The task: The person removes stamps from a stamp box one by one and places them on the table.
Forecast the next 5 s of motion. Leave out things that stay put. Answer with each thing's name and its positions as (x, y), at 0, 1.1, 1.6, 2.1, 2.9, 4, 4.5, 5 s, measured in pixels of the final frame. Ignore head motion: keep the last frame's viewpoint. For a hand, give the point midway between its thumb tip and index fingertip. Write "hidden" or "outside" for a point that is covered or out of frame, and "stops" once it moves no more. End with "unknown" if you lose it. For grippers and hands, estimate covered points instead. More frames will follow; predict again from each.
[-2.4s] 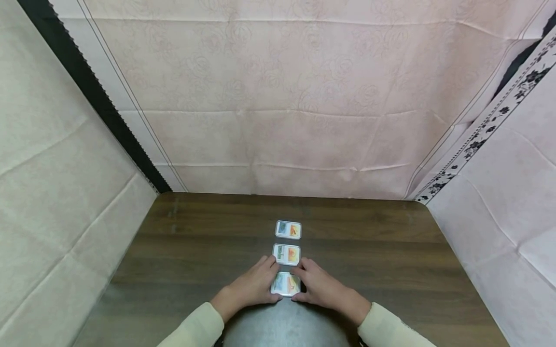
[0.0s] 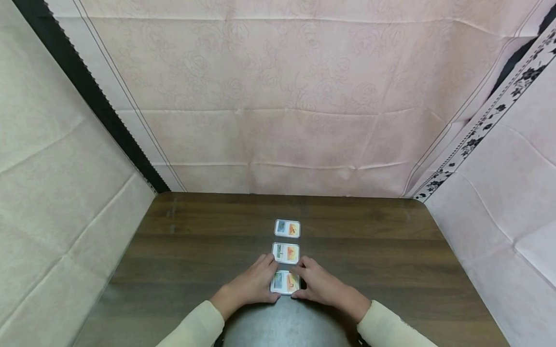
clear plastic box lid: (285, 281) (285, 282) (285, 281) (285, 281) (286, 280) (292, 278) (301, 276) (312, 274)
right hand: (288, 284) (288, 284) (289, 283) (288, 283) (289, 283) (295, 281) (304, 278) (315, 276)

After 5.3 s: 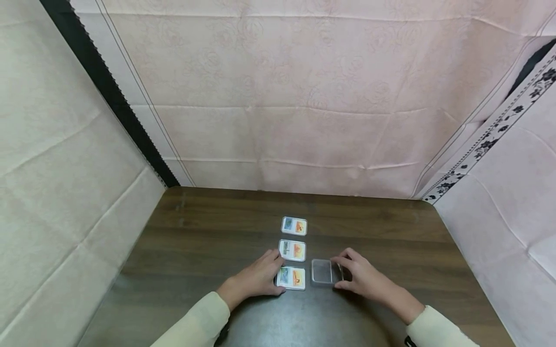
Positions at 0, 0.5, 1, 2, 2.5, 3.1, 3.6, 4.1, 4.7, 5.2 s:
clear plastic box lid: (328, 272) (340, 272) (353, 274) (362, 280) stops
right hand: (331, 274) (344, 273) (357, 275) (365, 281) (365, 281) (358, 275) (345, 268) (330, 265) (315, 265) (306, 272)

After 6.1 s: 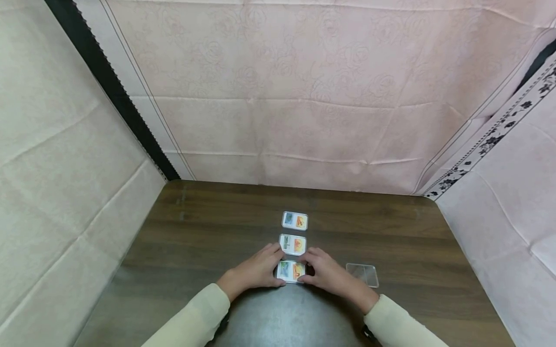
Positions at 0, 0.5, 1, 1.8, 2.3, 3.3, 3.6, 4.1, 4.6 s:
orange and yellow stamp: (298, 271) (298, 271) (299, 271) (299, 271) (299, 272) (316, 267) (323, 267) (331, 270) (334, 274)
right hand: (295, 271) (295, 272) (295, 272) (296, 269) (296, 267) (313, 262) (320, 262) (328, 264) (330, 267)

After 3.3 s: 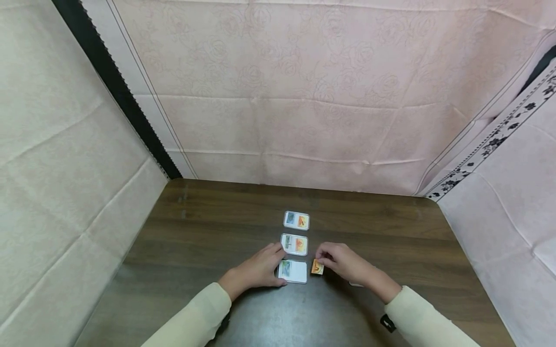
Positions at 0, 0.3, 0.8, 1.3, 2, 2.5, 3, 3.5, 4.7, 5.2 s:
orange and yellow stamp: (318, 267) (325, 267) (333, 270) (335, 274) (337, 275) (336, 276) (336, 276) (336, 276) hidden hidden
right hand: (315, 262) (322, 262) (329, 264) (332, 267) (332, 269) (333, 269) (333, 269) (333, 269) (315, 266) (299, 265)

